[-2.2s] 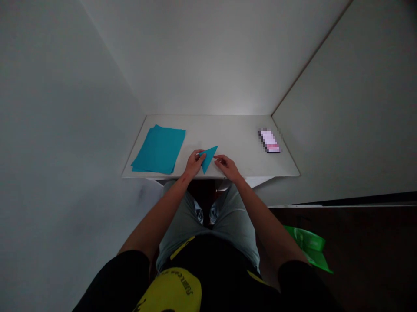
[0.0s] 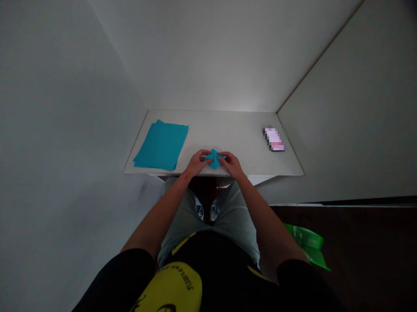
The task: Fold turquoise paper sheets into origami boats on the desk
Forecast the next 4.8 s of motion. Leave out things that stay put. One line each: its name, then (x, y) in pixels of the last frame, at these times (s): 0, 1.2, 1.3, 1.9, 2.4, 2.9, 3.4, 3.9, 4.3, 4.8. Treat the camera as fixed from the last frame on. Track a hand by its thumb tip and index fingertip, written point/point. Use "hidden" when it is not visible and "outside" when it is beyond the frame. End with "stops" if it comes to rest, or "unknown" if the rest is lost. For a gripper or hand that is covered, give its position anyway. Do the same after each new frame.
turquoise origami boat: (214, 159) (212, 157) (214, 158) (212, 157) (214, 159) (246, 142) (261, 136) stops
left hand: (214, 160)/(211, 154) (195, 149)/(193, 150) (203, 155)/(202, 150) (211, 166)/(210, 155) (204, 160)/(202, 153) (205, 161)/(198, 148) (205, 161)/(198, 149) (183, 163)/(176, 150) (173, 170)/(172, 161) (175, 176)/(172, 161)
right hand: (218, 159)/(217, 154) (227, 153)/(231, 150) (226, 155)/(229, 150) (219, 164)/(216, 155) (224, 160)/(223, 155) (255, 148)/(252, 148) (260, 152)/(260, 146) (250, 186)/(242, 182) (246, 182)/(237, 179) (243, 180)/(234, 180)

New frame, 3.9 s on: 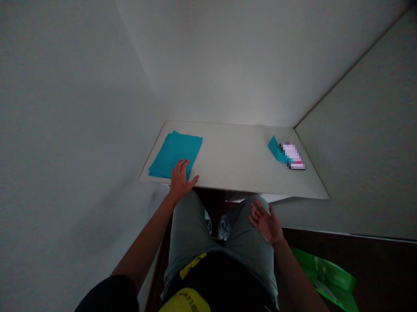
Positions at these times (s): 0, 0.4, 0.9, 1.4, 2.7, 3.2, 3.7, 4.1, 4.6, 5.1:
turquoise paper sheet: (177, 155) (177, 159) (179, 160) (181, 153) (222, 177) (223, 180) (226, 165) (224, 162) (224, 165) (224, 168)
left hand: (196, 176)/(190, 162) (186, 182)/(185, 173) (187, 189)/(185, 172) (180, 166)/(179, 166) (193, 185)/(200, 175) (200, 199)/(210, 179) (211, 173)/(208, 172) (212, 169)/(203, 157) (211, 172)/(213, 160) (221, 179)/(220, 165)
right hand: (266, 205)/(256, 200) (262, 201)/(252, 196) (257, 199)/(247, 197) (264, 202)/(252, 199) (237, 210)/(232, 177) (241, 194)/(233, 181) (243, 174)/(243, 167) (246, 176)/(240, 166) (234, 188)/(231, 176) (229, 192)/(231, 173)

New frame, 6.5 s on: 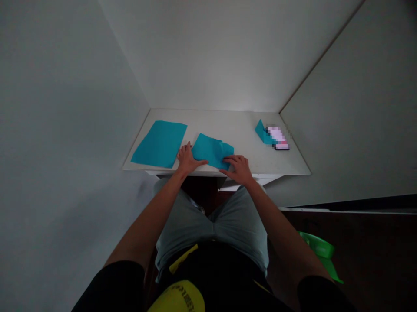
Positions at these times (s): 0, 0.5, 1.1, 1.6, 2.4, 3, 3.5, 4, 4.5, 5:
turquoise paper sheet: (212, 151) (215, 140) (218, 146) (220, 152) (220, 163) (216, 158) (215, 158) (217, 158) (216, 157) (213, 158)
left hand: (207, 162)/(190, 140) (206, 154)/(198, 145) (206, 145)/(203, 139) (205, 150)/(205, 147) (211, 151)/(211, 145) (220, 164)/(214, 147) (220, 165)/(216, 150) (217, 159)/(215, 148) (215, 158)/(212, 147) (204, 150)/(198, 143)
right hand: (220, 168)/(222, 163) (238, 141)/(237, 142) (233, 148)/(232, 145) (236, 150)/(236, 148) (233, 153)/(230, 149) (227, 156)/(223, 158) (222, 157)/(215, 151) (229, 174)/(226, 160) (218, 159)/(216, 149) (217, 160)/(215, 149)

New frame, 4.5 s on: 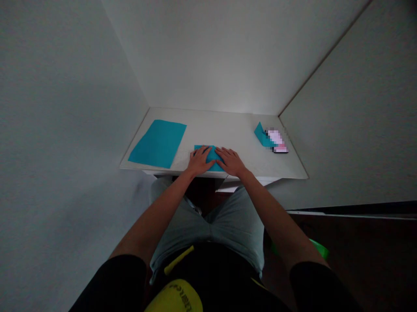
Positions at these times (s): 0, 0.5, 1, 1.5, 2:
left hand: (213, 160)/(211, 148) (203, 151)/(197, 144) (206, 155)/(197, 144) (217, 169)/(215, 154) (217, 174)/(216, 156)
right hand: (216, 160)/(214, 150) (216, 161)/(214, 150) (216, 161)/(213, 151) (217, 161)/(214, 151) (219, 169)/(216, 158)

